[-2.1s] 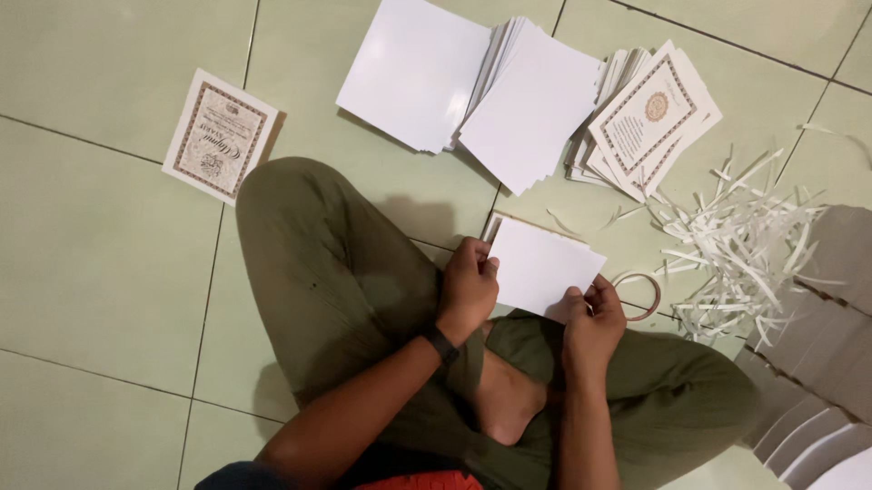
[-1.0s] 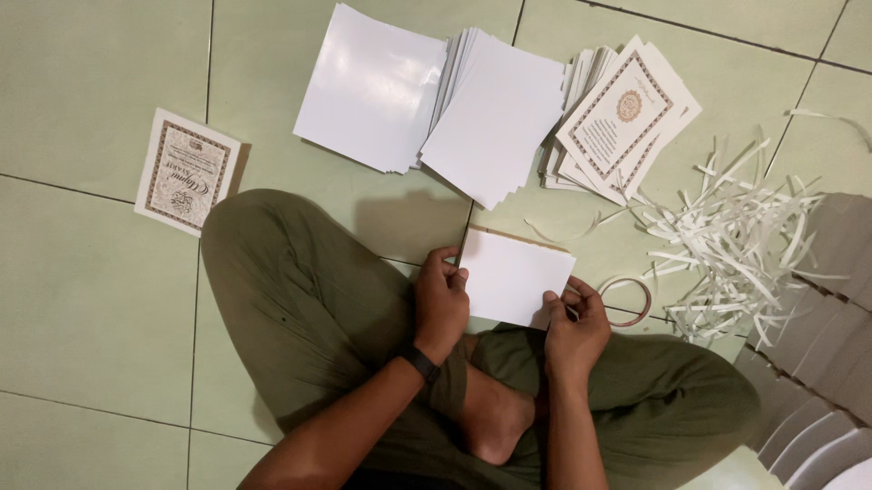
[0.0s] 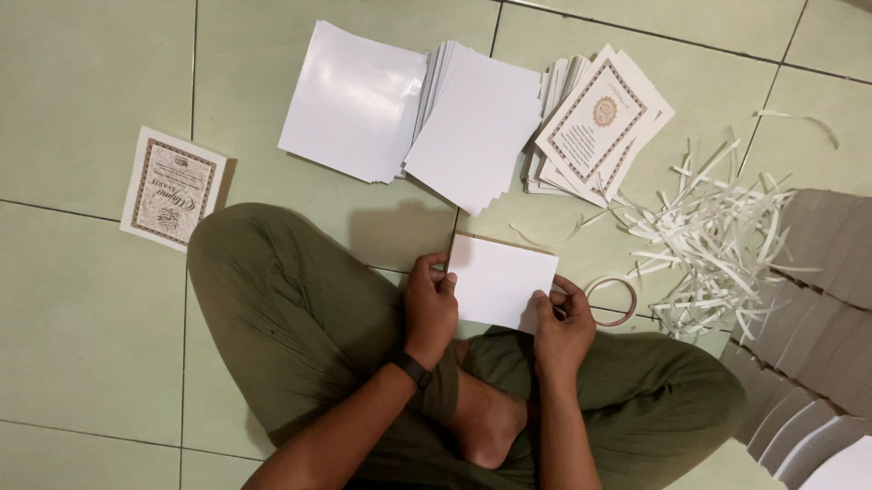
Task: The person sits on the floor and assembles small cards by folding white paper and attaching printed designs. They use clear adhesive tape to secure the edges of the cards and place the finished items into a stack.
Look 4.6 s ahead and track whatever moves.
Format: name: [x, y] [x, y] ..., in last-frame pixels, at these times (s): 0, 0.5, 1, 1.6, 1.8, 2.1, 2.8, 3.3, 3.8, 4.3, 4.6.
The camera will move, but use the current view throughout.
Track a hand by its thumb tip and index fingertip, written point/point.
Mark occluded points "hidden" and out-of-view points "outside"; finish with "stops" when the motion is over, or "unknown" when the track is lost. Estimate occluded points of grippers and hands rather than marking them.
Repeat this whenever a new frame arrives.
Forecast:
blank white paper sheet: [501, 282] [500, 283] [500, 283] [499, 283] [500, 283] [500, 281] [496, 290] [496, 309] hidden hidden hidden
thick booklet with ornate title page: [503, 278] [503, 278] [503, 278] [503, 278] [503, 278] [503, 278] [496, 292] [495, 313] [504, 334] [547, 312] [518, 328]
left hand: [448, 275]/[445, 260] [448, 275]/[448, 253] [448, 272]/[447, 252] [449, 274]/[448, 252] [449, 274]/[448, 251] [451, 266]/[437, 245] [476, 247]/[454, 243] [460, 250]/[453, 237] [495, 327]/[498, 278] [502, 331]/[506, 283] [499, 308]/[501, 268]
right hand: [540, 294]/[556, 279] [539, 295]/[555, 278] [540, 294]/[555, 278] [541, 294]/[555, 279] [542, 295]/[554, 279] [537, 292]/[562, 277] [539, 256]/[562, 259] [542, 309]/[582, 309] [501, 363]/[528, 348] [590, 284]/[590, 280] [561, 310]/[580, 302]

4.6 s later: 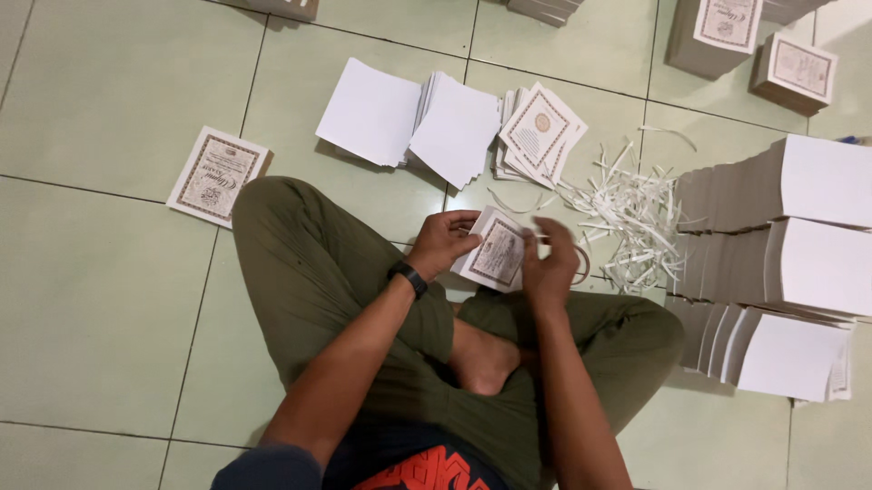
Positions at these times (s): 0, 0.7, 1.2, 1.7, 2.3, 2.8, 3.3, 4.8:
thick booklet with ornate title page: [496, 250] [487, 251] [484, 253] [485, 254] [486, 257] [485, 256] [486, 256] [477, 247]
white tape backing strip: hidden hidden hidden hidden hidden hidden [495, 221] [625, 220]
right hand: [525, 231]/[537, 220] [501, 222]/[502, 218] [499, 222]/[501, 225] [502, 224]/[504, 227] [499, 226]/[507, 229] [499, 227]/[508, 230] [500, 222]/[501, 224] [613, 226]/[625, 222]

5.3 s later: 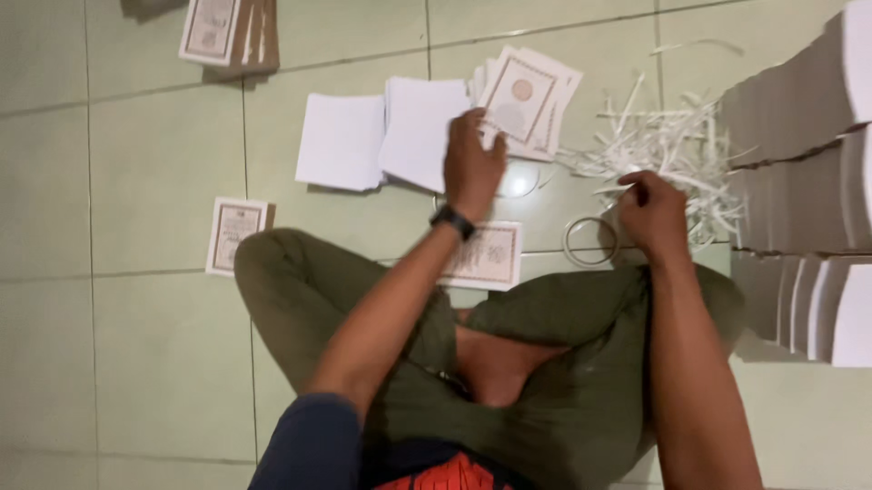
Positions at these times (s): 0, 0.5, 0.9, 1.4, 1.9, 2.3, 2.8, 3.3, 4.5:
printed sheet with gold medallion: [518, 99] [490, 82] [456, 239] [480, 260] [501, 274] [507, 266] [501, 267] [476, 231] [497, 251]
left hand: [502, 143]/[486, 120] [458, 103]/[460, 100] [420, 208]/[413, 192] [445, 235]/[448, 232] [449, 249]/[445, 250] [447, 251]/[443, 250] [430, 240]/[425, 245] [422, 219]/[422, 216] [444, 250]/[438, 242]
right hand: [630, 193]/[624, 183] [582, 192]/[577, 163] [578, 180]/[585, 176] [505, 255]/[520, 236] [490, 251]/[499, 248] [489, 243]/[493, 238] [493, 242]/[499, 240] [552, 210]/[554, 217] [519, 253]/[528, 244]

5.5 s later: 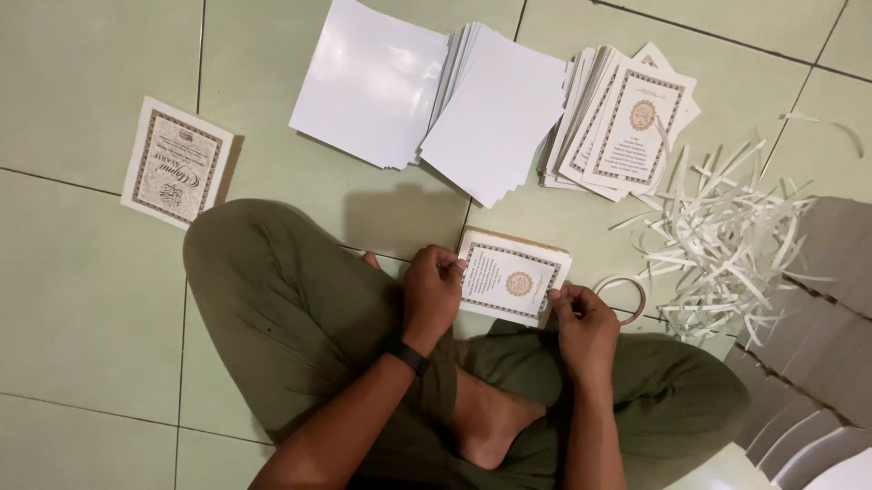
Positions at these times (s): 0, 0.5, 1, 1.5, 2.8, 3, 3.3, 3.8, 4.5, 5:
left hand: [461, 263]/[455, 264] [459, 258]/[455, 259] [461, 258]/[455, 258] [462, 260]/[456, 260] [461, 258]/[457, 258] [462, 258]/[456, 260] [461, 257]/[456, 259] [463, 258]/[452, 251] [492, 246]/[466, 245] [478, 243]/[464, 242]
right hand: [556, 292]/[558, 293] [557, 290]/[558, 293] [557, 291]/[558, 294] [558, 288]/[558, 292] [560, 285]/[557, 289] [559, 286]/[557, 290] [559, 285]/[558, 290] [555, 289]/[565, 293] [520, 249]/[570, 263] [559, 252]/[567, 258]

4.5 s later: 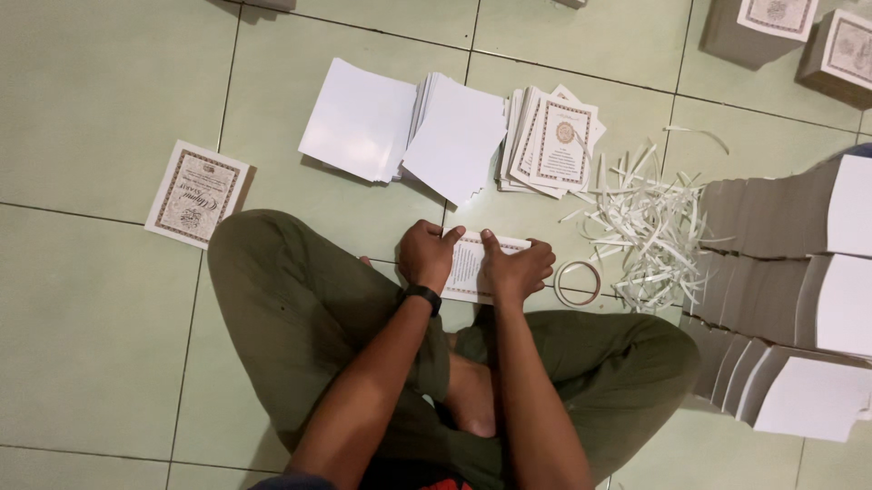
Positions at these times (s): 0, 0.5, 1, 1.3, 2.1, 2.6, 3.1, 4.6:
roll of adhesive tape: [576, 283] [576, 283] [576, 283] [576, 283] [576, 283] [576, 283] [576, 278] [545, 342]
left hand: [462, 229]/[441, 235] [450, 231]/[439, 235] [463, 237]/[459, 233] [460, 235]/[459, 232] [447, 234]/[432, 226] [445, 230]/[430, 223] [434, 230]/[439, 227] [533, 353]/[526, 289]
right hand: [485, 235]/[527, 246] [518, 240]/[525, 245] [505, 242]/[531, 251] [521, 243]/[528, 254] [529, 244]/[529, 257] [533, 244]/[535, 256] [553, 293]/[565, 286] [544, 379]/[552, 360]

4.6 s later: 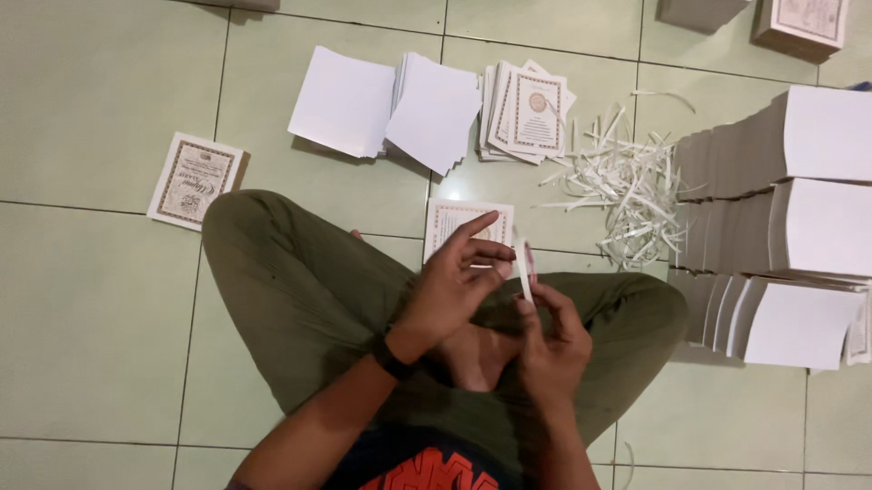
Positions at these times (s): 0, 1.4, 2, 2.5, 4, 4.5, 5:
roll of adhesive tape: [525, 272] [528, 219] stops
left hand: [509, 269]/[499, 216] [437, 202]/[440, 201] [426, 202]/[429, 200] stops
right hand: [525, 304]/[531, 286] [520, 213]/[519, 212] [518, 206]/[520, 209] stops

